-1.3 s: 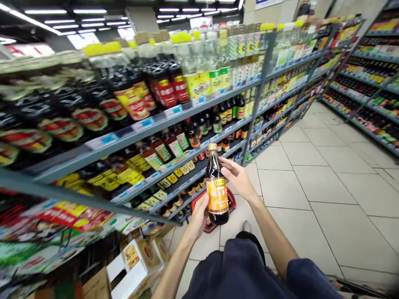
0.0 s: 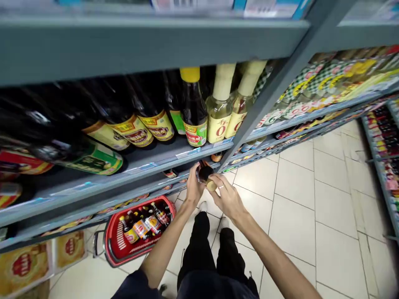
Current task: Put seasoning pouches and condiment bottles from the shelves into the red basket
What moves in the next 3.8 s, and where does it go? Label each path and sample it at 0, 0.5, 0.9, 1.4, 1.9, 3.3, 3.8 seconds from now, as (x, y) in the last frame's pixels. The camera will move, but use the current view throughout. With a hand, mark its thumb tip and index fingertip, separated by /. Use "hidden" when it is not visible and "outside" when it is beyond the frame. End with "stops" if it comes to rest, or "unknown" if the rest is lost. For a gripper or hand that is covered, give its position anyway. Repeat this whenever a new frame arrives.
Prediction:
dark vinegar bottle with orange label and gold cap: (205, 174) (210, 169) (207, 158) (208, 157) hidden (207, 156) (207, 156)
left hand: (205, 180)/(201, 164) (210, 168)/(206, 164) (211, 164)/(205, 159) (212, 164)/(205, 157) unknown
right hand: (210, 188)/(205, 177) (213, 176)/(214, 161) (224, 192)/(223, 180) (224, 185)/(221, 178) (219, 170)/(217, 164) (218, 165)/(217, 164) (218, 165)/(217, 164)

